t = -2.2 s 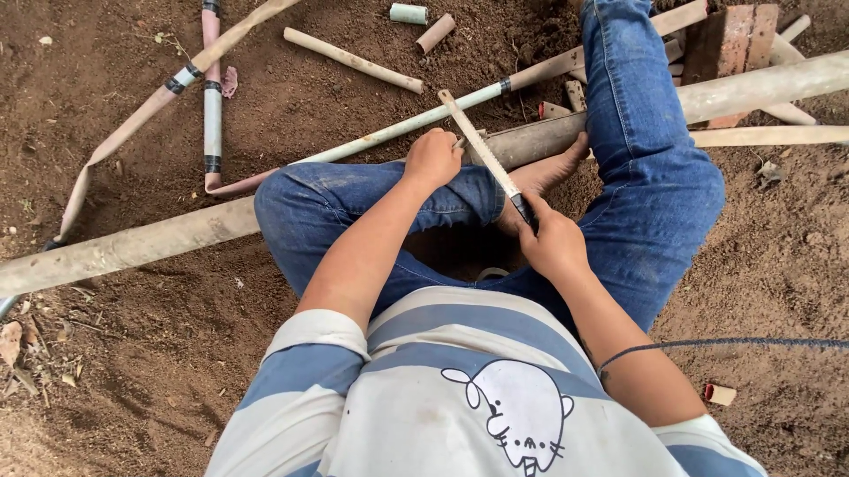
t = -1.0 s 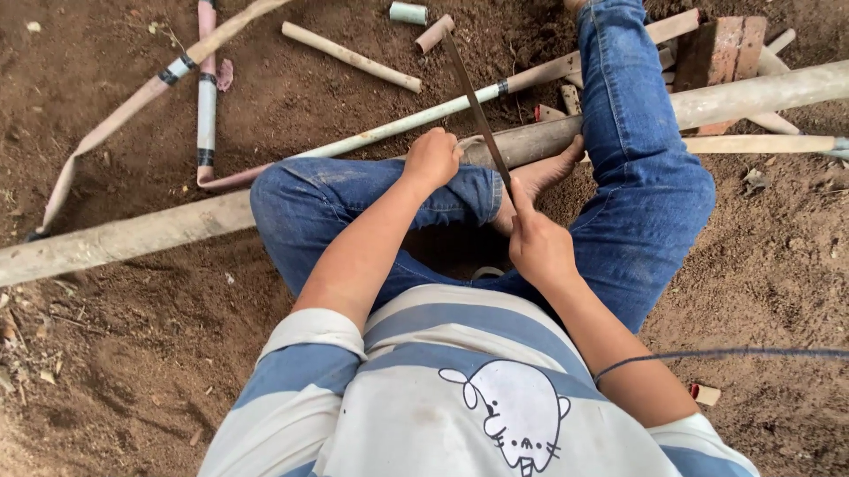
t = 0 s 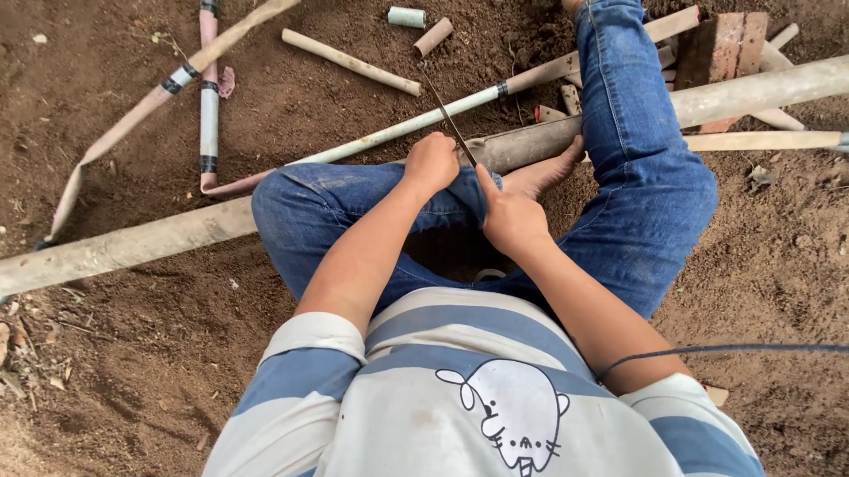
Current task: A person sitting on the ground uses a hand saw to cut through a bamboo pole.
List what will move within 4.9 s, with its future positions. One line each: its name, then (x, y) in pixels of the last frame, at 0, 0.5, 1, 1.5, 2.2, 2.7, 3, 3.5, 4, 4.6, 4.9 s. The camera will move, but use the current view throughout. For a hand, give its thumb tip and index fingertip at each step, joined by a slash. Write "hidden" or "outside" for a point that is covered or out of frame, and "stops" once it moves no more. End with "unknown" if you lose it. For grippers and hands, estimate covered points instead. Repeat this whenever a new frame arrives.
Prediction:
hand saw with narrow blade and black handle: (454, 127) (453, 127) (460, 161) (470, 154) (464, 144) (464, 149) (476, 166) (465, 152) (461, 142) (456, 141) (462, 146)
right hand: (497, 211)/(484, 167) (495, 206)/(481, 163) (495, 246)/(475, 201) (511, 227)/(497, 183) (508, 214)/(494, 175) (504, 218)/(495, 181) (519, 234)/(510, 204) (509, 224)/(492, 184) (498, 213)/(486, 173) (495, 215)/(482, 172) (499, 220)/(485, 178)

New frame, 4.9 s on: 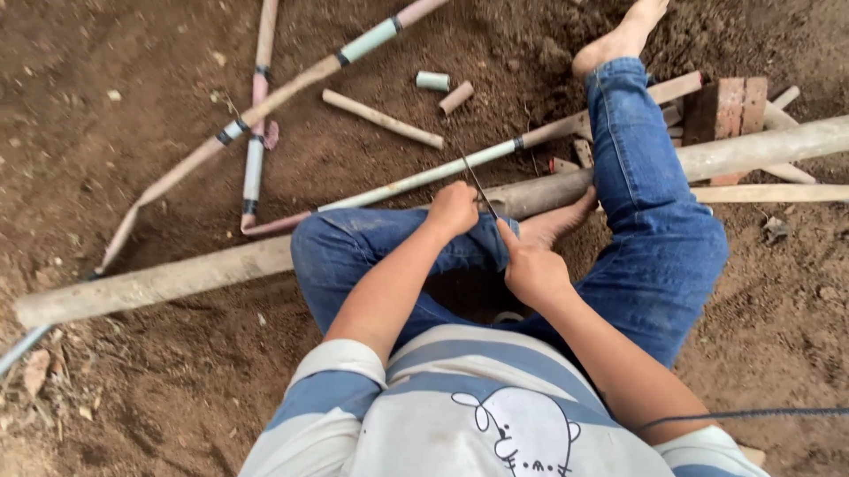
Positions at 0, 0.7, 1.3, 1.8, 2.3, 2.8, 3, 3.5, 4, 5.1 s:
hand saw with narrow blade and black handle: (483, 193) (496, 216) (493, 222) (502, 219) (511, 210) (497, 215) (495, 215) (486, 202) (479, 193) (482, 200)
right hand: (517, 262)/(504, 223) (528, 284)/(523, 244) (530, 300)/(527, 257) (534, 295)/(533, 248) (535, 283)/(543, 245) (531, 283)/(527, 247) (537, 288)/(528, 252) (531, 274)/(515, 236) (521, 262)/(506, 222) (517, 265)/(504, 222)

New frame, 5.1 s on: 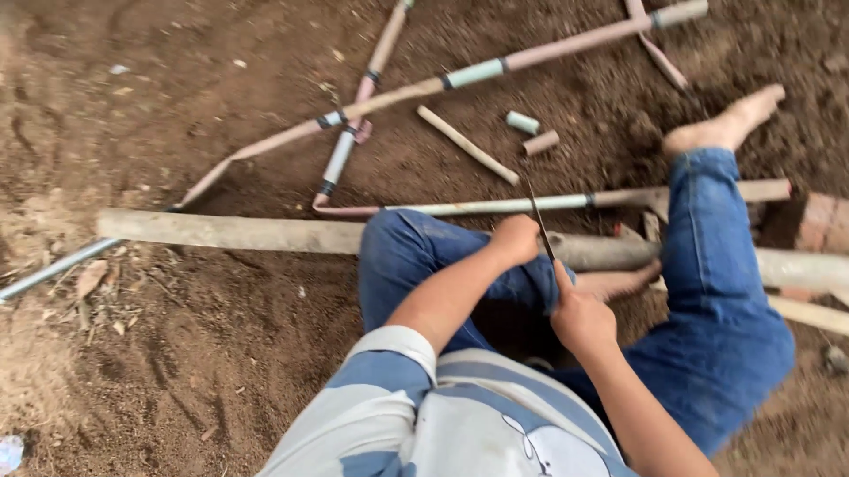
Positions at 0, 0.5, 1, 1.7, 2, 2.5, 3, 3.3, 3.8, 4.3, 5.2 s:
hand saw with narrow blade and black handle: (544, 236) (526, 220) (530, 231) (530, 237) (538, 253) (538, 256) (535, 249) (532, 244) (537, 244) (540, 247) (522, 217)
left hand: (531, 242)/(524, 245) (514, 237)/(513, 236) (513, 239)/(511, 236) (517, 235)/(508, 244) (519, 235)/(510, 243) (521, 238)/(509, 245) (519, 237)/(508, 244) (517, 239)/(509, 244) (519, 233)/(510, 234) (518, 228)/(509, 237) (509, 221)/(505, 225)
right hand: (566, 307)/(561, 262) (546, 288)/(549, 250) (558, 304)/(554, 258) (554, 304)/(547, 262) (566, 330)/(557, 286) (568, 339)/(561, 297) (562, 331)/(555, 290) (559, 315)/(553, 272) (570, 330)/(565, 290) (569, 336)/(562, 291) (542, 292)/(539, 250)

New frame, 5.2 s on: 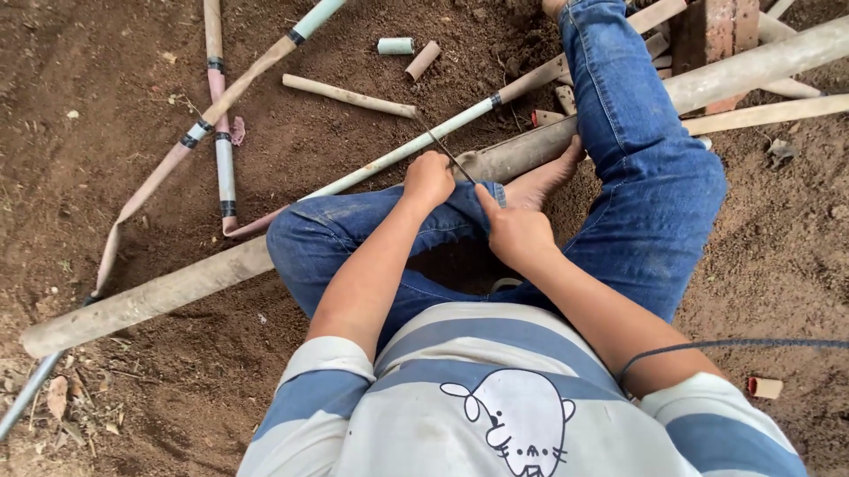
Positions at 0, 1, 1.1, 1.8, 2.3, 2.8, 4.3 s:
left hand: (445, 169)/(445, 173) (435, 170)/(433, 173) (434, 169)/(432, 167) (431, 165)/(432, 164) (431, 166)/(431, 162) (431, 166)/(430, 166) (439, 214)/(410, 178)
right hand: (500, 227)/(483, 187) (516, 247)/(493, 202) (492, 223)/(471, 185) (494, 222)/(472, 184) (482, 210)/(459, 172) (491, 227)/(471, 189) (510, 219)/(492, 183)

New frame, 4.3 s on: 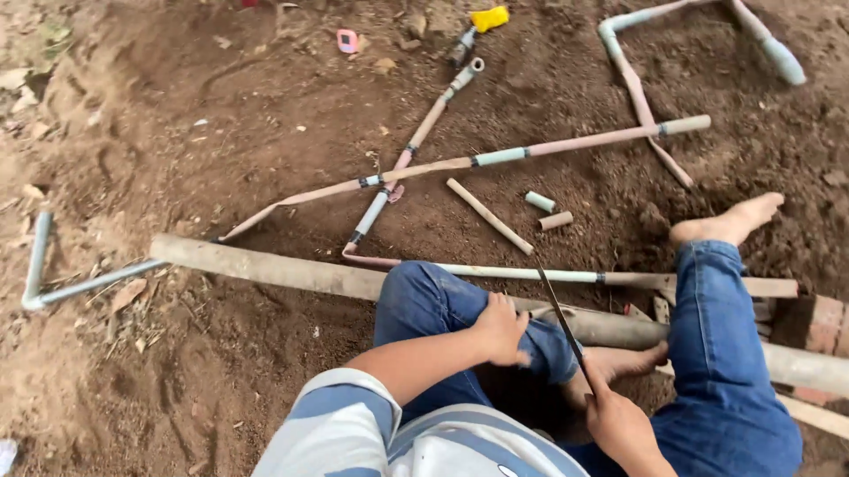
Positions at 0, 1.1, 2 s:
left hand: (526, 361)/(516, 317) (550, 310)/(549, 311) (549, 311)/(549, 310)
right hand: (590, 406)/(588, 365) (709, 214)/(795, 205) (706, 217)/(792, 197)

